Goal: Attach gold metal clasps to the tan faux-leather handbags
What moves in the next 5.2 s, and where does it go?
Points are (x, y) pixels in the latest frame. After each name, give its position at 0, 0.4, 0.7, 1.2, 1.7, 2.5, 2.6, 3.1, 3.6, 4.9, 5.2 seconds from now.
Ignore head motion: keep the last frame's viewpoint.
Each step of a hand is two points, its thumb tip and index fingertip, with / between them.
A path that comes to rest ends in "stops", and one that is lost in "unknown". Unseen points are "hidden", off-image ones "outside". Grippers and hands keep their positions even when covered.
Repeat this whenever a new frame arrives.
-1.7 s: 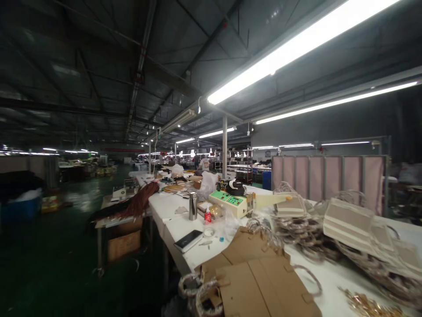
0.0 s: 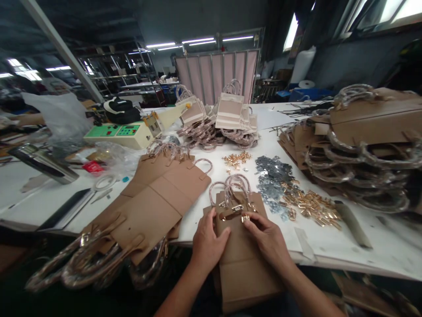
tan faux-leather handbag: (244, 247) (249, 247) (269, 248) (263, 243) (243, 225) (229, 217) (229, 217) (228, 218) (227, 213) (229, 211) (228, 210)
gold twist-lock clasp: (245, 218) (244, 219) (241, 211) (260, 207) (250, 198) stops
left hand: (224, 227)/(215, 208) (229, 219)/(227, 209) (231, 214)/(227, 206) (229, 204)/(241, 206) (223, 197)/(233, 195) (224, 197)/(235, 193) (224, 197)/(236, 193) (224, 197)/(233, 192) (225, 198)/(236, 194) (227, 196)/(242, 197) (227, 195)/(241, 196)
right hand: (246, 220)/(244, 215) (244, 221)/(242, 217) (242, 213)/(238, 207) (262, 209)/(258, 204) (254, 199)/(247, 194) (254, 199)/(247, 196) (254, 199)/(248, 196) (254, 199)/(250, 198) (255, 201)/(251, 199) (254, 201)/(249, 202) (254, 201)/(249, 203)

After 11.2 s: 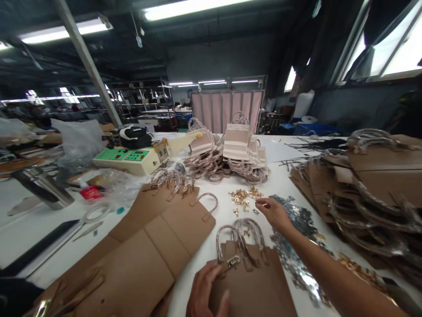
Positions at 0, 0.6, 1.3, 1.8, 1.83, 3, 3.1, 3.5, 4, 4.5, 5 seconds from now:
tan faux-leather handbag: (254, 286) (254, 286) (254, 286) (254, 286) (254, 286) (254, 286) (254, 286) (254, 286) (254, 286) outside outside
gold twist-lock clasp: (256, 202) (251, 295) (251, 300) (251, 298) (252, 298) (253, 304) (253, 305) (253, 300) (253, 305) (258, 305) (268, 276)
left hand: (221, 290)/(220, 269) (251, 302)/(249, 288) (254, 308)/(254, 289) (255, 307)/(251, 296) (255, 307)/(251, 295) (255, 311)/(254, 303) (255, 312)/(254, 306) (252, 306)/(250, 295) (226, 300)/(219, 270) (224, 270)/(215, 265) (219, 261)/(246, 268)
right hand: (258, 206)/(256, 205) (257, 300)/(255, 310) (256, 311)/(255, 313) (258, 302)/(255, 304) (258, 302)/(255, 304) (259, 301)/(255, 311) (258, 299)/(258, 314) (257, 312)/(250, 295) (258, 310)/(253, 303) (263, 311)/(258, 300) (272, 289)/(266, 276)

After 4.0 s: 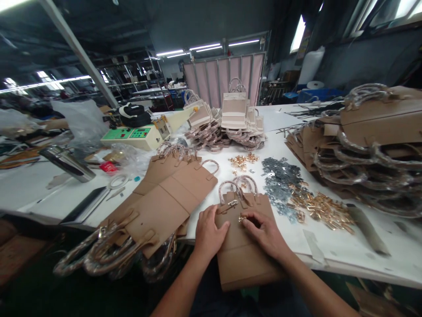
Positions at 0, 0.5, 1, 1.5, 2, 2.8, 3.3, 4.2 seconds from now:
tan faux-leather handbag: (247, 241) (247, 243) (247, 233) (244, 231) (243, 231) (245, 230) (246, 234) (247, 236)
gold twist-lock clasp: (242, 219) (245, 218) (252, 201) (245, 199) (242, 201) (244, 200) (246, 204) (245, 207)
left hand: (224, 222)/(219, 207) (221, 203)/(215, 202) (217, 197)/(238, 202) (218, 198)/(239, 202) (219, 197)/(239, 200) (220, 196)/(240, 200) (222, 197)/(241, 200) (224, 198)/(242, 202)
right hand: (245, 220)/(243, 220) (248, 219)/(246, 218) (255, 207)/(251, 202) (247, 201)/(242, 199) (245, 204)/(245, 206) (247, 203)/(244, 202) (248, 205)/(244, 205) (248, 208)/(248, 211)

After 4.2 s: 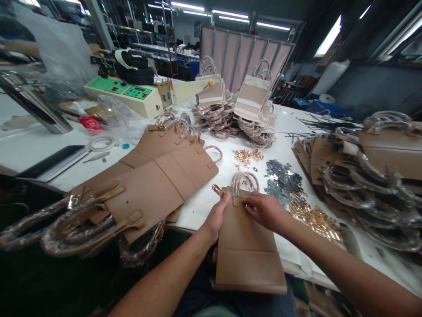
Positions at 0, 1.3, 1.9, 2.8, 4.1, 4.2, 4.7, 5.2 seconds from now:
tan faux-leather handbag: (247, 238) (246, 239) (246, 240) (249, 240) (257, 250) (257, 248) (259, 248) (252, 251)
gold twist-lock clasp: (246, 205) (247, 206) (246, 205) (251, 201) (262, 213) (262, 211) (258, 210) (253, 208)
small gold metal clip: hidden hidden hidden hidden hidden hidden (315, 226) (248, 221)
left hand: (229, 193)/(246, 200) (228, 194)/(243, 198) (229, 194)/(245, 199) (229, 193)/(245, 198) (244, 199)/(245, 205) (244, 199)/(248, 205) (237, 199)/(244, 203) (229, 201)/(236, 205)
right hand: (249, 207)/(248, 210) (251, 209)/(249, 209) (248, 208)/(247, 209) (251, 205)/(246, 194) (303, 228)/(300, 227) (305, 231)/(302, 226) (314, 226)/(313, 227) (251, 224)/(251, 227)

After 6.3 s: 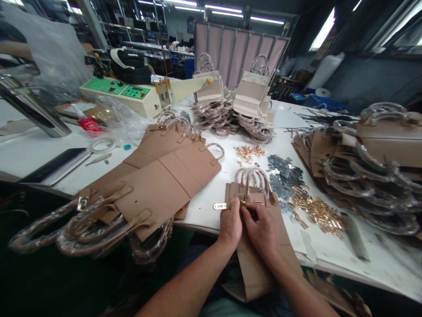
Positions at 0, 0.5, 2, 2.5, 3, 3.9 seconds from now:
tan faux-leather handbag: (256, 240) (257, 239) (260, 237) (270, 240) (262, 233) (262, 228)
small gold metal clip: hidden hidden hidden (314, 214) (272, 208) (280, 200)
left hand: (236, 197)/(243, 201) (235, 198)/(242, 205) (242, 195)/(241, 195) (268, 196)/(273, 186) (273, 199)/(275, 202) (274, 204)/(267, 189)
right hand: (246, 209)/(245, 208) (245, 209)/(241, 208) (290, 216)/(287, 212) (314, 217)/(308, 215) (275, 212)/(271, 211) (286, 199)/(280, 199)

